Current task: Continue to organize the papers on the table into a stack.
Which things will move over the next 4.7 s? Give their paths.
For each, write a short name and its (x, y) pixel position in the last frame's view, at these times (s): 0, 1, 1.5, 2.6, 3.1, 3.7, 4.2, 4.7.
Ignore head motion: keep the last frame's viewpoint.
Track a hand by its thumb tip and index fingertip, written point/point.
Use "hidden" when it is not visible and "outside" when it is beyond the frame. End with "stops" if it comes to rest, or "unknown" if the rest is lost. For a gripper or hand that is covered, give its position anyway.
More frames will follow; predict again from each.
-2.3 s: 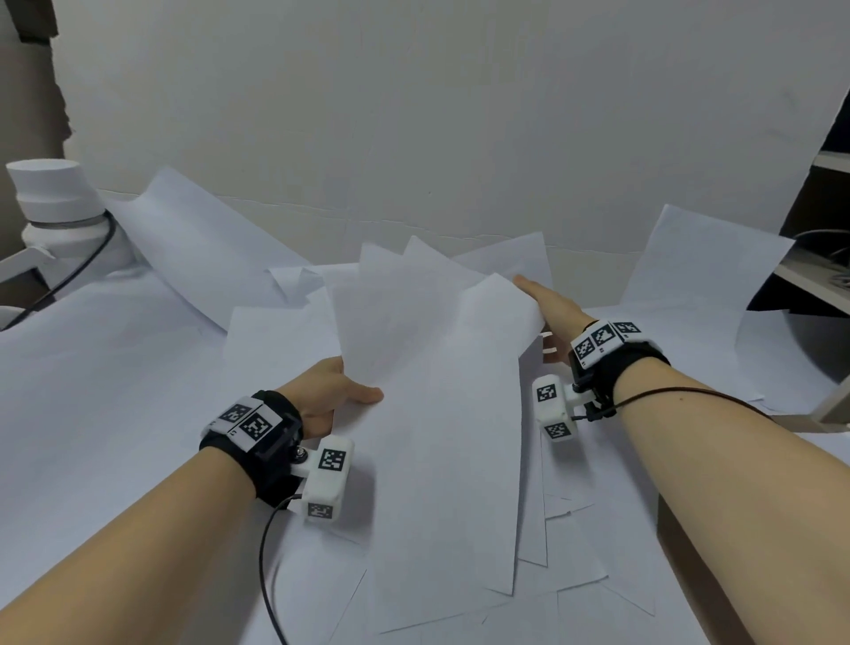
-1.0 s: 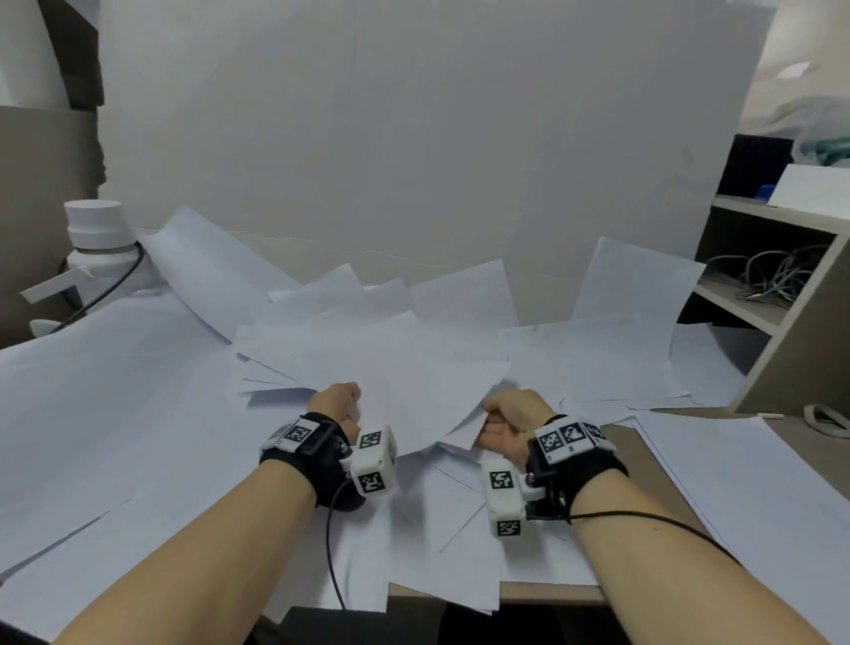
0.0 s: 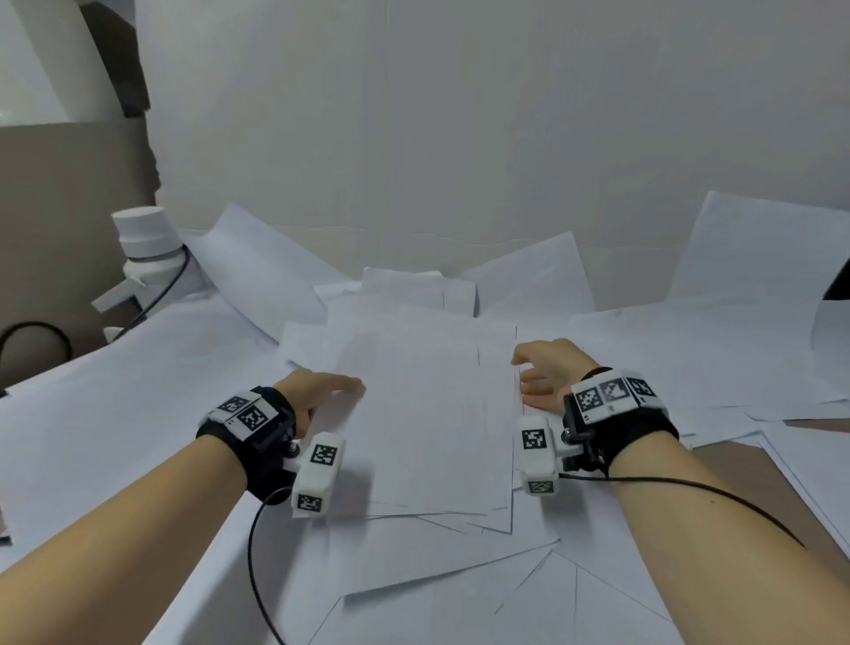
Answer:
stack of white paper sheets: (418, 406) (426, 382) (435, 367) (454, 382) (481, 335) (434, 409) (411, 357) (414, 371)
left hand: (359, 383)/(335, 398) (385, 377)/(379, 364) (373, 381)/(370, 375) (396, 401)/(399, 398) (363, 370)/(371, 357) (385, 385)/(391, 387) (352, 349)/(356, 336) (356, 375)/(346, 366)
right hand: (517, 367)/(519, 368) (467, 333)/(466, 316) (499, 292)/(500, 295) (582, 131)/(572, 127) (581, 231)/(581, 227) (483, 345)/(480, 349) (498, 323)/(501, 335) (509, 315)/(523, 326)

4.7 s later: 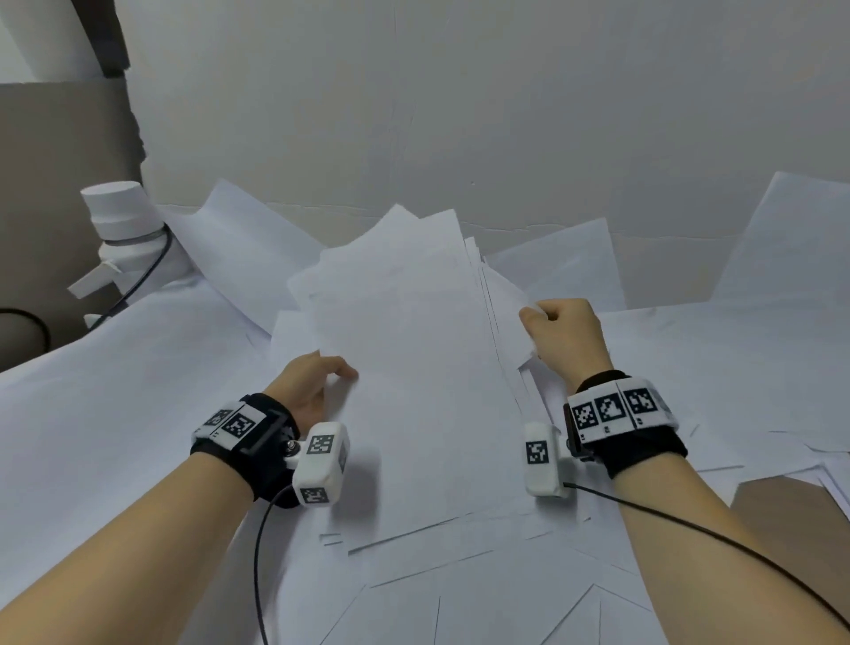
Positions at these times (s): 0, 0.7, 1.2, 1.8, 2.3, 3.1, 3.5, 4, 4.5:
stack of white paper sheets: (418, 379) (430, 398) (458, 391) (456, 392) (498, 229) (491, 228) (496, 238) (499, 239) (486, 234)
left hand: (353, 379)/(342, 369) (369, 382)/(370, 365) (415, 349)/(410, 338) (417, 359)/(406, 339) (442, 232)/(431, 216) (437, 162)/(393, 132) (428, 164)/(385, 138) (451, 225)/(418, 186) (423, 237)/(418, 215)
right hand: (530, 319)/(547, 333) (527, 357)/(534, 350) (498, 336)/(503, 330) (497, 344)/(492, 337) (574, 238)/(585, 236) (560, 254)/(574, 225) (551, 262)/(564, 235) (551, 261)/(566, 228) (564, 289)/(567, 258)

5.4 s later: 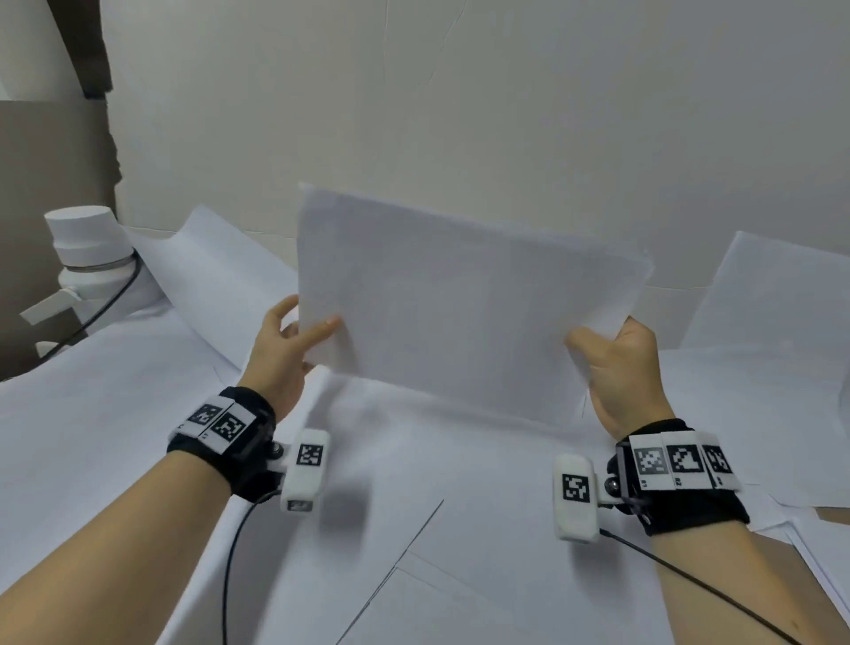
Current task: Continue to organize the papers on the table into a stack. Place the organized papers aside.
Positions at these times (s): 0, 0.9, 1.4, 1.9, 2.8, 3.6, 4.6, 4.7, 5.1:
stack of white paper sheets: (462, 313) (465, 355) (465, 359) (473, 326) (473, 355) (609, 307) outside outside outside
left hand: (343, 315)/(315, 300) (383, 326)/(354, 287) (369, 302)/(365, 254) (383, 255)/(374, 240) (379, 342)/(381, 324) (459, 313)/(404, 307) outside outside outside
right hand: (566, 339)/(581, 341) (569, 346)/(588, 295) (586, 319)/(644, 252) (576, 294)/(588, 302) (574, 372)/(573, 356) (738, 375)/(767, 384) unknown

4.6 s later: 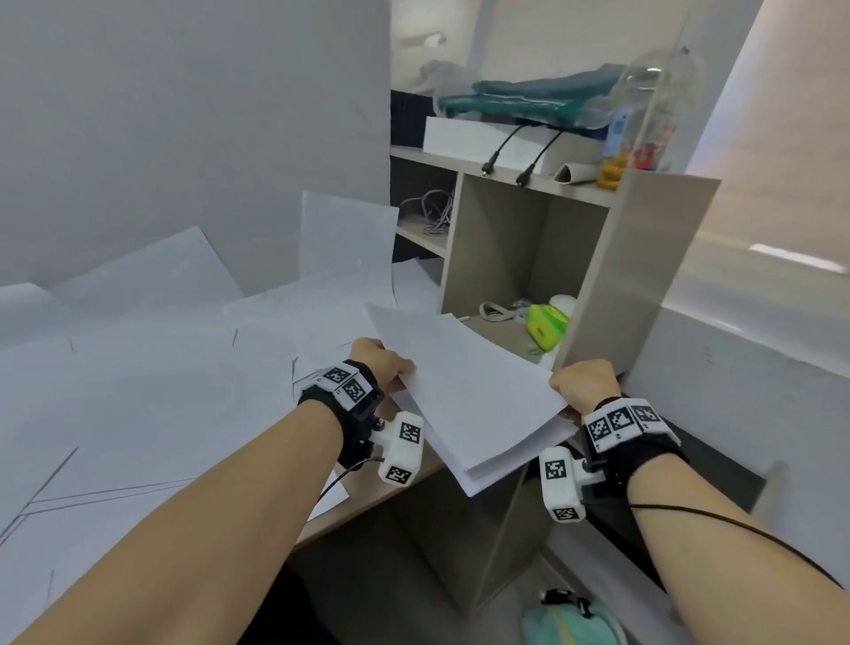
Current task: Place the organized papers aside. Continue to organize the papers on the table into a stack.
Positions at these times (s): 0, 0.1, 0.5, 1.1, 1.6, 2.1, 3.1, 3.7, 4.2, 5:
stack of white paper sheets: (471, 383) (474, 390) (441, 402) stops
loose bundle of white paper sheets: hidden hidden hidden (264, 356) (257, 371) (253, 373) (212, 277) (183, 144) (203, 321) (181, 377)
left hand: (412, 373)/(407, 363) (412, 379)/(411, 370) (379, 368)/(370, 368) (203, 356)/(178, 344) (199, 401)/(191, 353) (215, 400)/(206, 356) (93, 349)/(106, 340) (68, 312)/(127, 343) (90, 370)/(114, 376) (77, 397)/(90, 393)

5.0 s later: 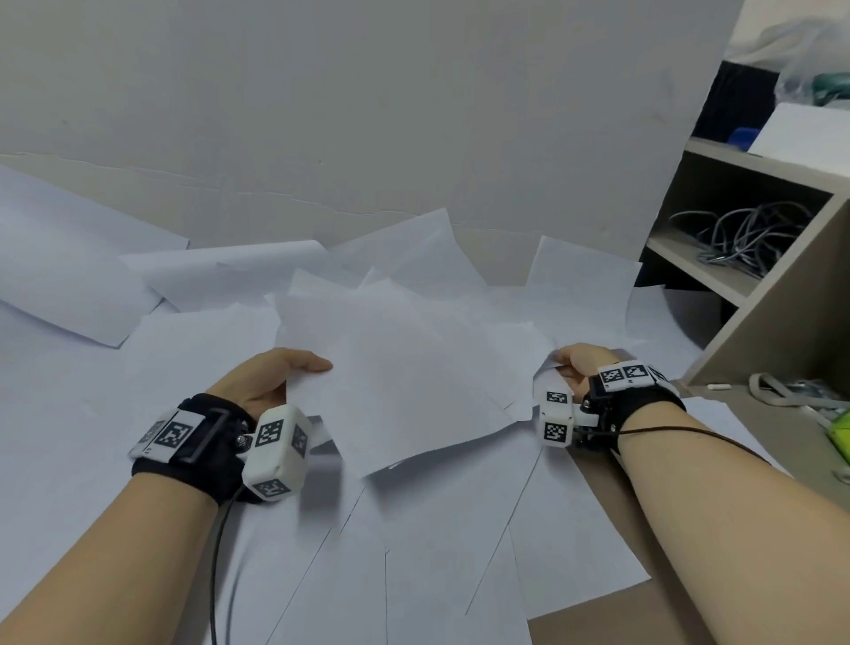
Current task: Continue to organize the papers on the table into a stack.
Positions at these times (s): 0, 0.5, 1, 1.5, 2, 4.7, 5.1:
loose bundle of white paper sheets: (405, 372) (434, 393) (441, 394) (427, 391) (378, 347) (415, 350) (402, 366)
curled white paper sheet: (582, 290) (582, 290) (582, 290) (582, 290) (582, 290) hidden (518, 309)
left hand: (327, 376)/(333, 370) (360, 393)/(368, 384) (363, 376)/(373, 377) (365, 362)/(374, 367) (297, 362)/(296, 335) (368, 372)/(369, 351) (365, 372)/(366, 358)
right hand: (558, 361)/(556, 361) (524, 369)/(521, 377) (568, 340)/(561, 348) (520, 378)/(534, 383) (554, 372)/(567, 357) unknown

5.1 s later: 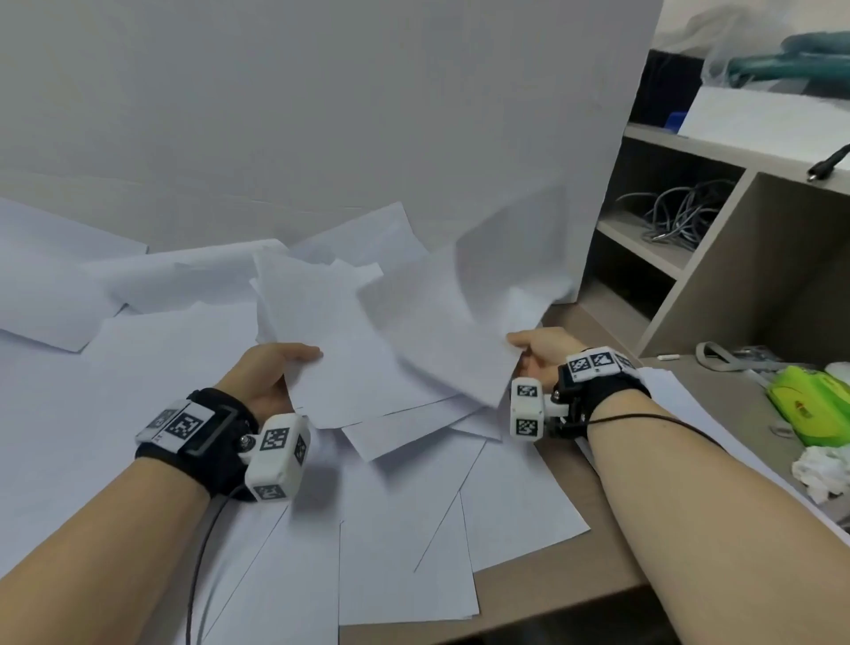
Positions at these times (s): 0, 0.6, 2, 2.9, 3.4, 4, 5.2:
loose bundle of white paper sheets: (359, 352) (361, 372) (348, 370) (335, 348) (311, 292) (370, 258) (323, 328)
left hand: (321, 360)/(323, 348) (308, 361)/(323, 367) (284, 372)/(298, 387) (236, 366)/(247, 356) (239, 354)/(261, 363) (232, 398)/(241, 382) (236, 354)/(255, 351)
right hand: (505, 346)/(502, 349) (422, 382)/(426, 378) (407, 373)/(410, 365) (466, 320)/(465, 317) (451, 222)/(452, 219) (546, 150)/(556, 131) (423, 368)/(415, 352)

